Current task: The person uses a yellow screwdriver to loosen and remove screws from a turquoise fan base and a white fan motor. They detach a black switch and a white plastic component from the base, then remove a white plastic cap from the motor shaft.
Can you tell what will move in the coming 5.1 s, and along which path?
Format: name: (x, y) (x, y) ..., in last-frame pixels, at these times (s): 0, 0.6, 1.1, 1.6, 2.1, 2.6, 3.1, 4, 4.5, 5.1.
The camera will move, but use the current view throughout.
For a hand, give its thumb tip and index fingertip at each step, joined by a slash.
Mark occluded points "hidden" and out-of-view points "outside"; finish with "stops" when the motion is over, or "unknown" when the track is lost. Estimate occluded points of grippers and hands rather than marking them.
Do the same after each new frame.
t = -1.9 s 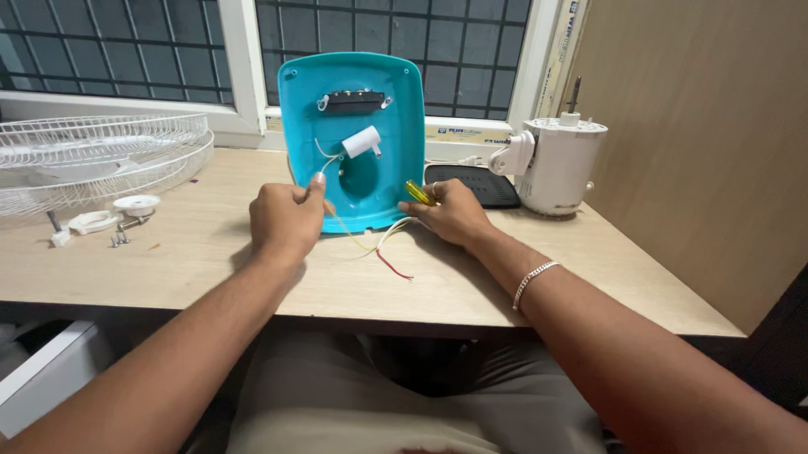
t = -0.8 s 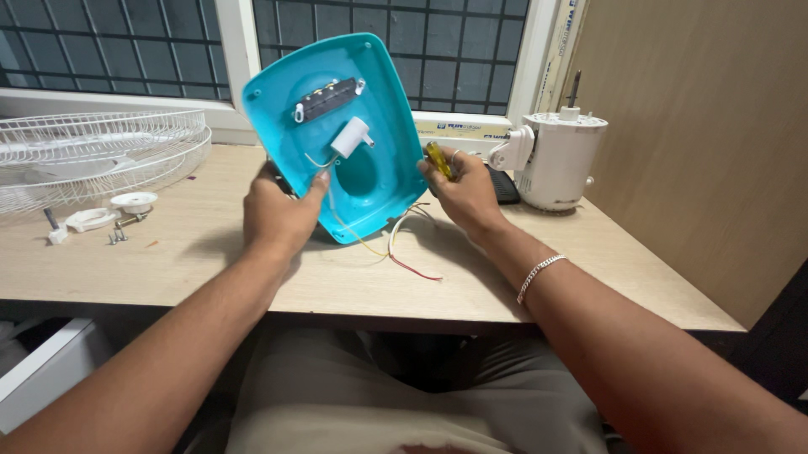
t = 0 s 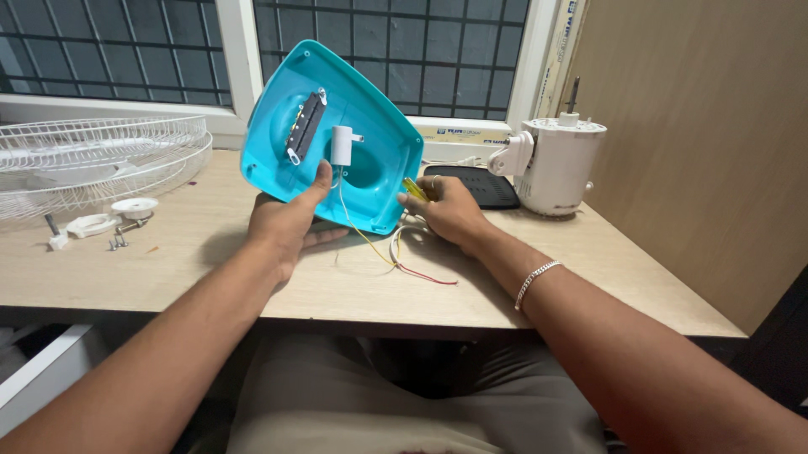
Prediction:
turquoise fan base: (332, 139) (360, 143) (364, 179) (341, 176) (343, 181) (342, 184) (349, 201) (389, 185) (400, 183) (397, 184)
yellow screwdriver: (415, 190) (447, 170) (452, 161) (446, 153) (442, 144) (411, 150) (428, 175) (435, 163) (435, 164) (425, 143)
white cylindrical capacitor: (341, 145) (366, 146) (368, 174) (344, 175) (344, 176) (351, 178) (361, 198) (394, 194) (405, 192) (405, 190)
small metal screw: hidden hidden hidden hidden hidden (363, 157) (375, 175) (376, 167) (384, 172) (385, 173)
left hand: (330, 168)/(328, 179) (346, 180)/(330, 175) (345, 171)/(308, 168) (326, 167)/(236, 111) (334, 142)/(332, 117) (343, 176)/(355, 147) (352, 198)/(365, 166) (382, 200)/(366, 175) (408, 198)/(374, 183) (398, 200)/(378, 175)
right hand: (402, 198)/(406, 195) (436, 178)/(442, 171) (440, 165)/(447, 159) (428, 147)/(440, 154) (428, 131)/(439, 144) (410, 135)/(422, 138) (437, 157)/(442, 161) (440, 146)/(455, 150) (439, 149)/(456, 153) (403, 140)/(431, 101)

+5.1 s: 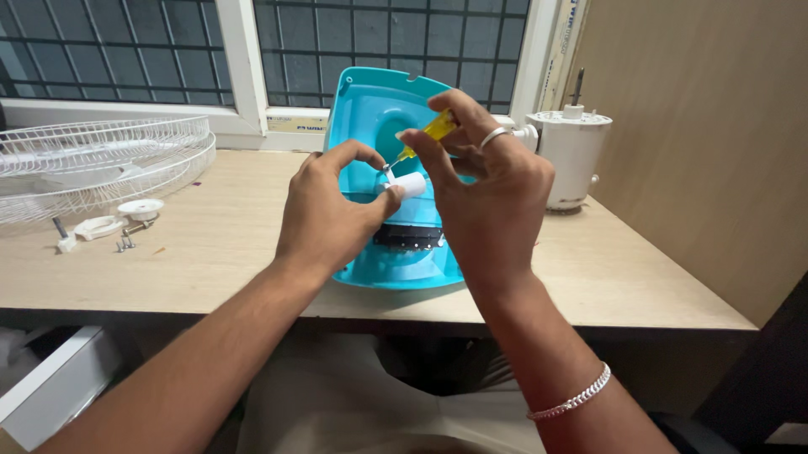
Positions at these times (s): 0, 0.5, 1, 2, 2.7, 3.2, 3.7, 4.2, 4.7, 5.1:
right hand: (405, 132)/(433, 91) (411, 133)/(432, 64) (411, 131)/(427, 75) (407, 130)/(421, 88) (408, 134)/(420, 96) (407, 131)/(412, 96) (409, 129)/(412, 93) (415, 131)/(415, 93) (418, 129)/(426, 97) (426, 127)/(418, 83)

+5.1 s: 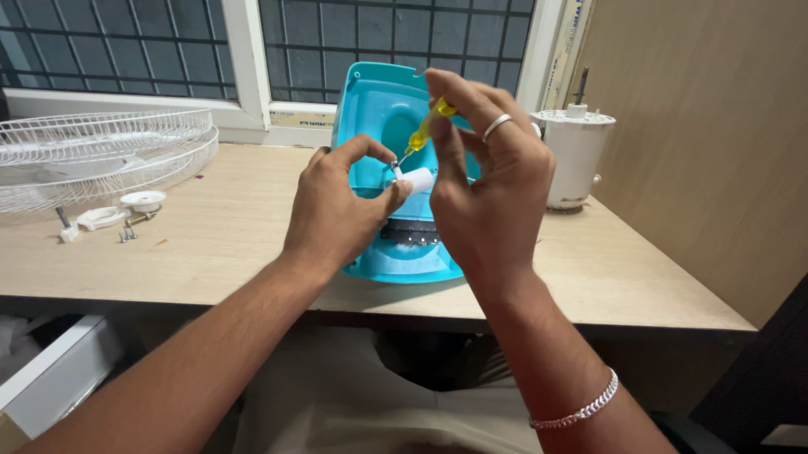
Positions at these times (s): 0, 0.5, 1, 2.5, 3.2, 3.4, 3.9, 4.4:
turquoise fan base: (407, 173) (407, 172) (405, 171) (399, 169) (403, 175) (403, 175) (407, 169) (382, 153)
yellow screwdriver: (427, 127) (463, 128) (452, 175) (449, 183) (434, 206) (429, 203) (365, 209) (361, 199)
white cylindrical capacitor: (415, 182) (415, 181) (409, 184) (417, 204) (387, 183) stops
left hand: (414, 186)/(390, 164) (414, 187)/(390, 162) (406, 189)/(385, 167) (404, 198)/(386, 164) (404, 142)/(400, 136) (395, 137)/(385, 138) (181, 131)/(176, 126) (94, 246)/(77, 242)
right hand: (433, 119)/(427, 73) (481, 122)/(489, 73) (412, 162)/(416, 158) (415, 169)/(419, 179) (414, 145)/(414, 173) (409, 140)/(407, 166) (315, 235)/(349, 213) (332, 213)/(348, 196)

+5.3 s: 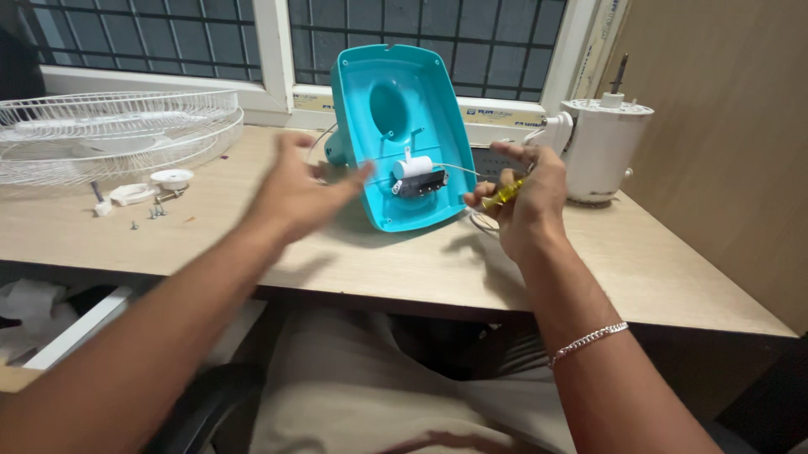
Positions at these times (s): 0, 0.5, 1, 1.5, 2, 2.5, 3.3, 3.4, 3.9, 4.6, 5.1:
yellow screwdriver: (497, 198) (491, 173) (490, 153) (446, 156) (438, 159) (429, 161) (423, 168) (426, 166) (419, 167) (425, 170) (426, 164)
left hand: (367, 175)/(306, 146) (371, 195)/(353, 141) (369, 179)/(364, 161) (391, 195)/(387, 178) (392, 196)/(380, 188) (390, 196)/(379, 191) (393, 195)/(380, 189) (393, 195)/(384, 181) (393, 196)/(384, 185) stops
right hand: (529, 151)/(494, 147) (456, 152)/(463, 160) (464, 149)/(468, 162) (432, 151)/(469, 119) (416, 161)/(448, 137) (406, 167)/(434, 142) (399, 175)/(406, 129) (402, 171)/(410, 127) (421, 177)/(416, 135) (430, 174)/(426, 135) (419, 168)/(432, 119)

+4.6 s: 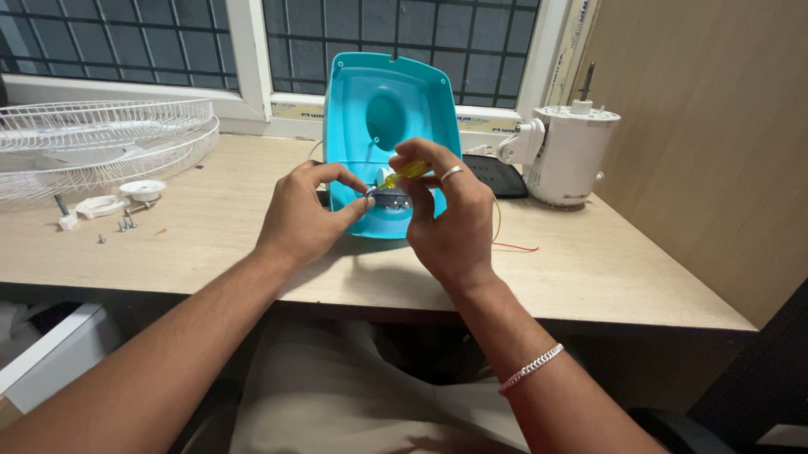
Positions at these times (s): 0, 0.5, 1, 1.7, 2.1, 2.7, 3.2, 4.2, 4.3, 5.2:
right hand: (407, 179)/(401, 140) (395, 173)/(406, 125) (398, 174)/(396, 122) (403, 178)/(394, 130) (396, 176)/(394, 125) (400, 174)/(403, 122) (400, 173)/(390, 122) (407, 173)/(398, 124) stops

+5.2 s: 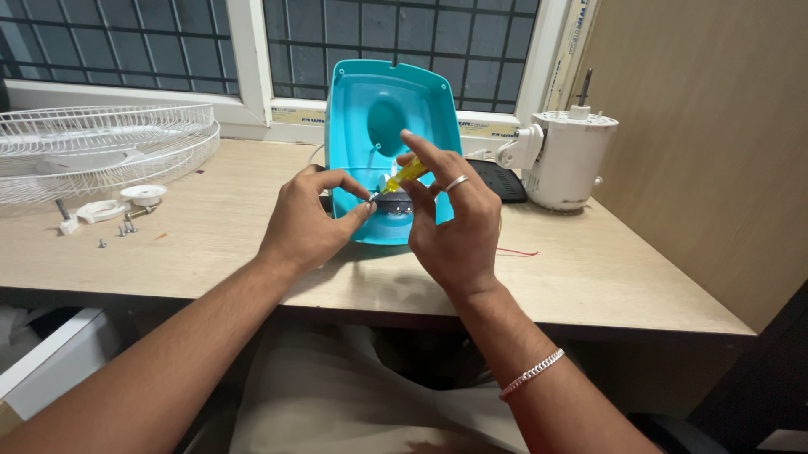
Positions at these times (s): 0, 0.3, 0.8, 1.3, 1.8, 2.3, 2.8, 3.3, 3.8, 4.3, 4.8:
yellow screwdriver: (404, 175) (406, 177) (406, 173) (405, 170) (406, 168) (403, 171) (404, 171) (407, 169) (412, 167) (428, 174) (424, 168)
small metal screw: (374, 197) (374, 197) (373, 195) (373, 195) (374, 194) (373, 195) (373, 196) (375, 195) (373, 195) (376, 168) (379, 140)
left hand: (371, 210)/(364, 204) (372, 211)/(363, 204) (371, 208)/(363, 200) (371, 208)/(364, 200) (371, 208)/(363, 202) (371, 208)/(364, 202) (372, 208)/(364, 202) (376, 210)/(369, 191) (376, 211)/(366, 198) (378, 205)/(361, 197) (346, 159)/(328, 169)
right hand: (408, 180)/(403, 129) (396, 181)/(396, 143) (387, 182)/(399, 133) (407, 177)/(410, 139) (405, 176)/(410, 123) (410, 176)/(402, 124) (405, 177)/(402, 128) (415, 176)/(408, 129) (413, 172)/(424, 137) (424, 161)/(446, 167) (429, 181)/(420, 160)

